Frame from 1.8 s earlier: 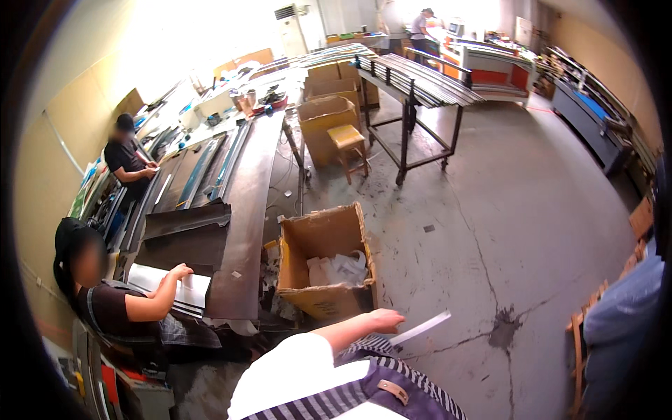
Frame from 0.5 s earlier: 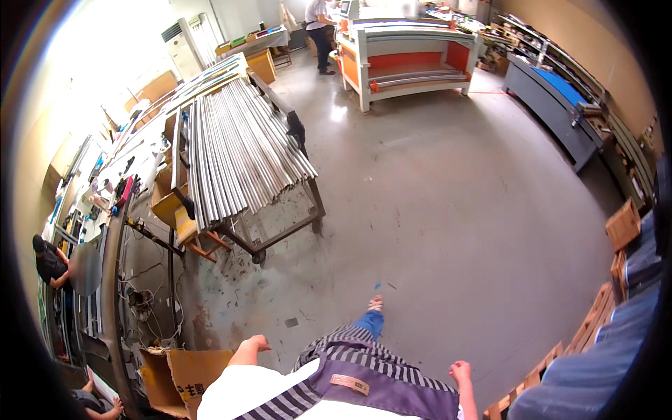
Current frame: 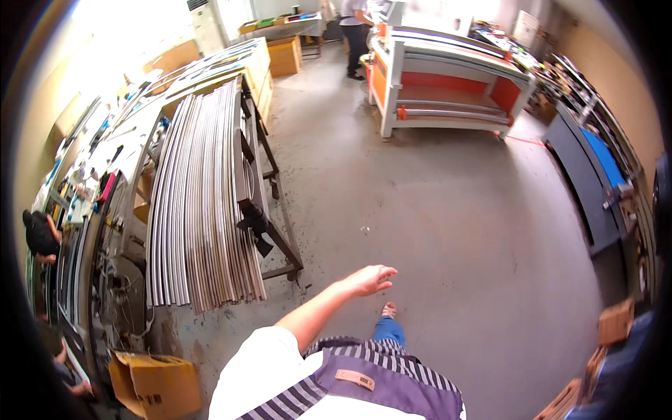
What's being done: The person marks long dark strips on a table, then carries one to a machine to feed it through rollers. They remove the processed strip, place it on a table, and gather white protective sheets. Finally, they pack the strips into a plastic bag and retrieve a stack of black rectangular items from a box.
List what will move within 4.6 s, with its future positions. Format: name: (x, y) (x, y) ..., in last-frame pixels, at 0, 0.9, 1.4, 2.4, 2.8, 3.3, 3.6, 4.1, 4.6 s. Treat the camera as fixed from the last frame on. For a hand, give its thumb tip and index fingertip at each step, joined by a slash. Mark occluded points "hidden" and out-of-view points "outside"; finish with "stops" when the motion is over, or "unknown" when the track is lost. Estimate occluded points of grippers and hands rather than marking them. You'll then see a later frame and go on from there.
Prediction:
left hand: (389, 287)/(392, 274) (345, 119)/(344, 116) (297, 147)/(293, 153) (277, 79)/(274, 83) (278, 57)/(277, 59) (283, 36)/(283, 38) (279, 37)/(279, 37) (268, 36)/(265, 37) (262, 39)/(260, 41)
right hand: (431, 394)/(431, 392) (420, 187)/(420, 188) (377, 116)/(377, 118) (337, 71)/(337, 73) (320, 55)/(320, 56) (320, 53)/(321, 55) (304, 43)/(305, 45) (291, 43)/(291, 45) (266, 29)/(264, 26)

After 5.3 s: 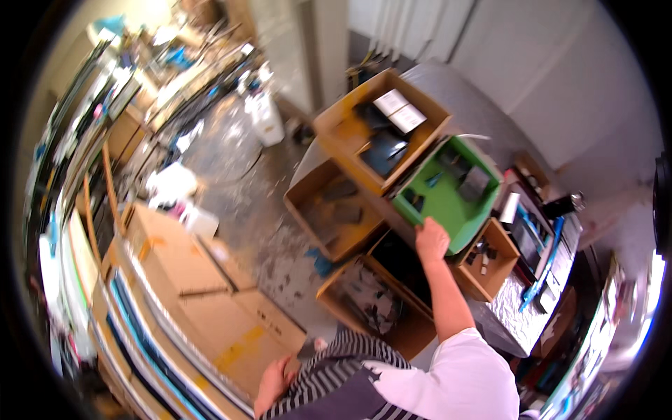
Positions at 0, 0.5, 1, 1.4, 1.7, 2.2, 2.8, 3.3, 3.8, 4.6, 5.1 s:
banded stack with white handwritten label: (399, 111) (399, 111) (399, 111) (399, 111) (399, 111) (399, 111) (399, 111) (399, 111) (399, 111) (416, 106) (354, 140)
left hand: (295, 373)/(289, 357) (290, 343)/(283, 326) (265, 304)/(264, 288) (239, 239)/(244, 228) (253, 206)/(260, 196) (271, 192)/(279, 187) (307, 125)/(323, 113) (361, 113)/(369, 96) (367, 112)/(384, 92) (402, 109)/(417, 103) (340, 131)/(363, 138)
right hand: (419, 227)/(427, 227) (425, 227)/(434, 226) (427, 231)/(434, 226) (426, 246)/(440, 230) (423, 243)/(437, 229) (419, 236)/(432, 222) (328, 233)/(353, 236) (264, 238)/(272, 245) (257, 255)/(266, 261) (245, 232)/(250, 240) (248, 225)/(254, 232)

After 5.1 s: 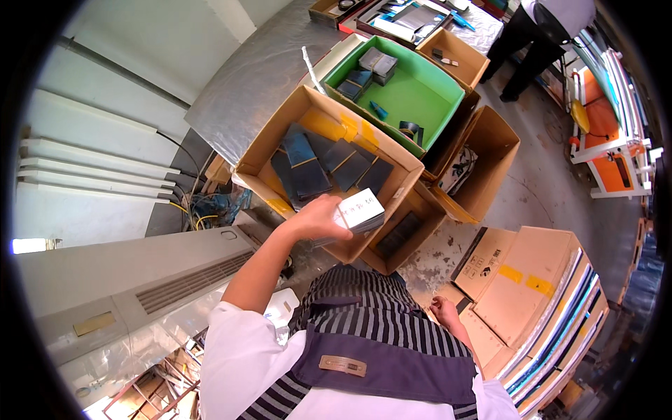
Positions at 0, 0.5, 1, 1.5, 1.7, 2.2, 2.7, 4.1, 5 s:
banded stack with white handwritten label: (350, 216) (341, 220) (361, 201) (356, 210) stops
narrow banded stack of black rectangular sheets: (303, 162) (303, 162) (303, 162) (303, 162) (310, 160) (409, 224) (440, 252) (512, 246) (503, 314)
wide banded stack of black angled sheets: (326, 157) (326, 157) (326, 157) (326, 157) (326, 157) (326, 157) (311, 163) (436, 239) (535, 306)
left hand: (348, 237)/(339, 205) (346, 234)/(323, 220) (368, 223)/(345, 191) (315, 170)/(286, 160) (318, 170)/(292, 165) (400, 227)/(392, 199) (293, 159)/(288, 167) (406, 228)/(419, 223) (506, 310)/(508, 296)
right hand: (431, 308)/(434, 300) (430, 308)/(434, 301) (429, 306)/(432, 299) (431, 301)/(434, 294) (432, 298)/(434, 289) (423, 250)/(420, 230) (438, 262)/(438, 248) (516, 264)/(509, 243) (543, 355)/(562, 341)

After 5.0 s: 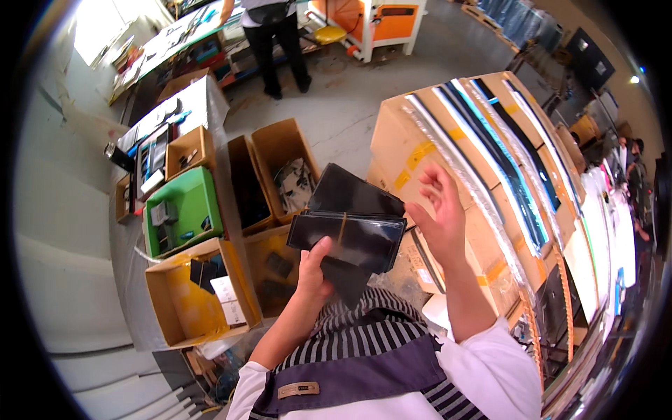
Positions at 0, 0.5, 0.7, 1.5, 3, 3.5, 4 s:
narrow banded stack of black rectangular sheets: (345, 237) (480, 188) (524, 181) (535, 128) (421, 16) (423, 6) (474, 28)
wide banded stack of black angled sheets: (351, 202) (485, 161) (533, 161) (543, 122) (432, 16) (431, 5) (461, 9)
left hand: (329, 238)/(337, 224) (454, 188)/(455, 183) (503, 175)/(499, 168) (509, 107)/(515, 117) (411, 19)/(417, 27) (415, 8)/(420, 14) (453, 5)/(456, 12)
right hand: (403, 212)/(418, 173) (507, 202)/(506, 183) (539, 198)/(539, 185) (552, 149)/(558, 150) (435, 27)/(438, 32) (433, 15)/(436, 19) (485, 36)/(486, 39)

